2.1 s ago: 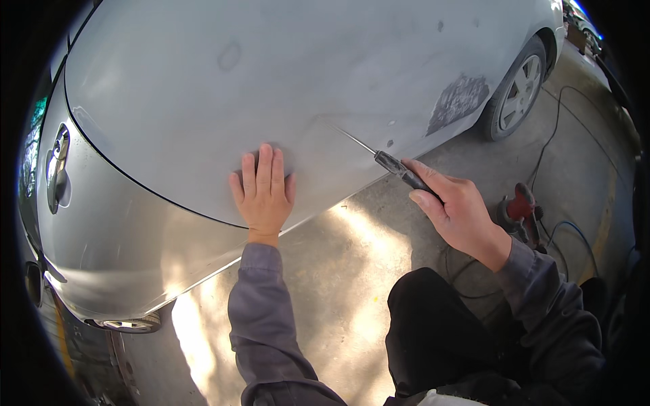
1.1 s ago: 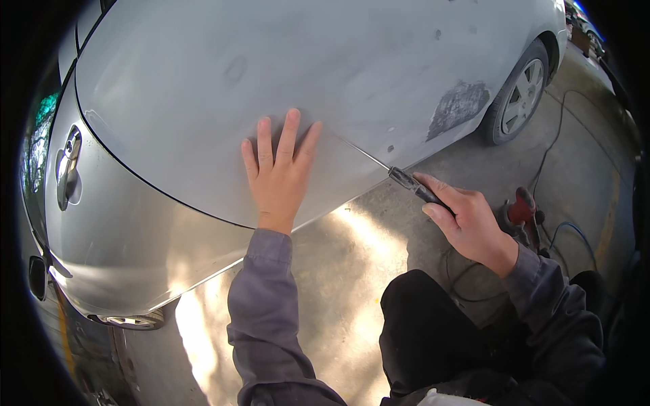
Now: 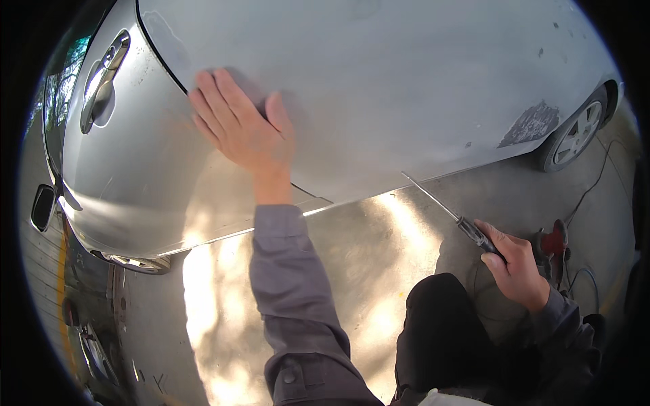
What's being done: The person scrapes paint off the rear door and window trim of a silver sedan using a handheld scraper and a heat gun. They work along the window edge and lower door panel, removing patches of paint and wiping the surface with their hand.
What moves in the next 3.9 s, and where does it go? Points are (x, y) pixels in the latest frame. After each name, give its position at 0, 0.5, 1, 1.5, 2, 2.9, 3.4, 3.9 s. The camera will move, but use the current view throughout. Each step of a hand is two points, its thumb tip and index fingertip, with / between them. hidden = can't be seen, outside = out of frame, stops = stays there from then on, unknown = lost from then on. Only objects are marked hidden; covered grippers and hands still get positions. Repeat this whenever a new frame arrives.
black air blow gun with long metal nozzle: (470, 229) (575, 212) (571, 206) (580, 203) (579, 205) (585, 207) (551, 240) (569, 231)
blue air hose: (587, 272) hidden hidden hidden hidden (612, 204) (605, 270) (611, 283)
left hand: (275, 90)/(219, 70) (326, 166)/(291, 175) (464, 137)/(438, 132) (393, 178)/(367, 187) (466, 154)/(432, 164) (541, 179)/(543, 160) (486, 151)/(505, 146) (556, 85)/(572, 72)
right hand: (485, 260)/(480, 222) (578, 234)/(570, 205) (578, 222)/(567, 203) (586, 217)/(574, 203) (586, 216)/(573, 204) (591, 216)/(583, 202) (558, 264)/(557, 242) (571, 259)/(575, 236)

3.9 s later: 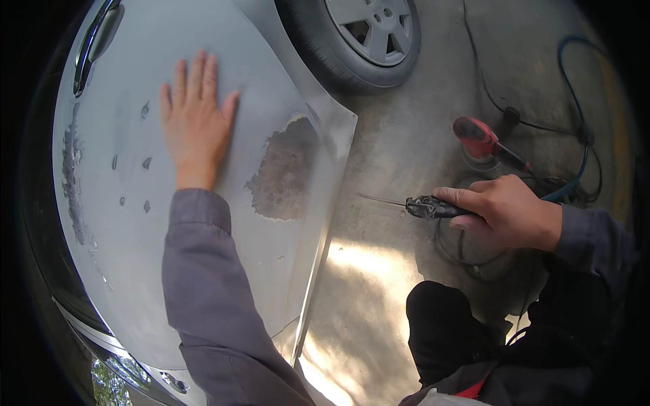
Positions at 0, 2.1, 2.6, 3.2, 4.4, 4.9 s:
black air blow gun with long metal nozzle: (424, 207) (454, 236) outside hidden hidden hidden
left hand: (248, 103)/(231, 65) (308, 201)/(303, 168) outside (184, 62)/(159, 24) (94, 112)/(81, 95) (80, 77)/(77, 68)
right hand: (462, 229)/(443, 195) (487, 253)/(465, 219) outside unknown

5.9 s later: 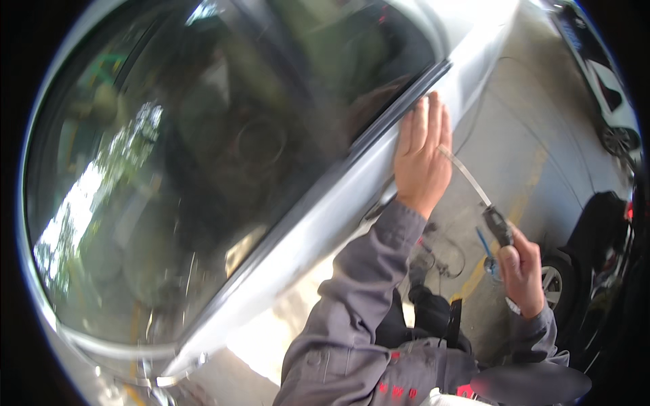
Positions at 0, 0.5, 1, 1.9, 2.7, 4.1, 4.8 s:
black air blow gun with long metal nozzle: (496, 222) (417, 284) (303, 337) (336, 314) (456, 244) (468, 231) (486, 238)
blue air hose: (485, 246) (428, 310) hidden hidden hidden (522, 185) (507, 199)
left hand: (439, 134)/(439, 108) (309, 241)/(291, 229) (215, 321)/(197, 315) (249, 301)/(220, 296) (376, 191)/(345, 158) (380, 312)/(378, 309) (450, 261)/(453, 249)
right hand: (502, 244)/(495, 220) (432, 301)/(426, 275) (327, 351)/(311, 330) (355, 331)/(342, 307) (464, 268)/(460, 238) (469, 235)/(470, 220) (468, 241)/(477, 225)

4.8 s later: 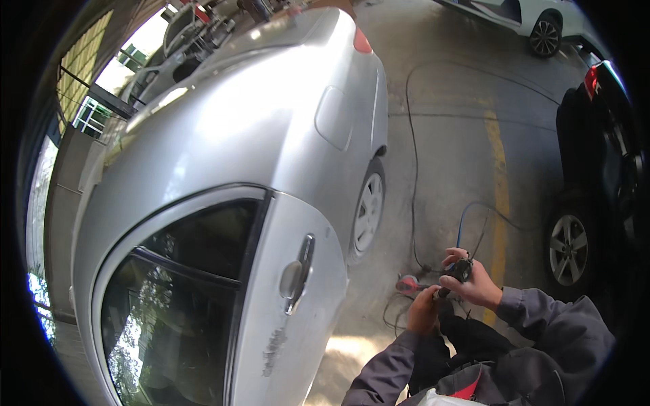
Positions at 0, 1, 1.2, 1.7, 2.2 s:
black air blow gun with long metal nozzle: (462, 269) (298, 14) (271, 23) stops
blue air hose: (466, 211) (425, 136) (416, 131) (398, 108) (424, 82)
red rectangular pad sander: hidden outside outside (285, 3) outside
left hand: (444, 301)/(441, 289) (390, 202)/(391, 199) (380, 177)/(381, 175) (370, 143)/(371, 142) (397, 107)/(391, 101)
right hand: (444, 285)/(448, 261) (296, 25)/(302, 20) (273, 19)/(273, 11) (297, 1)/outside outside/(303, 8)

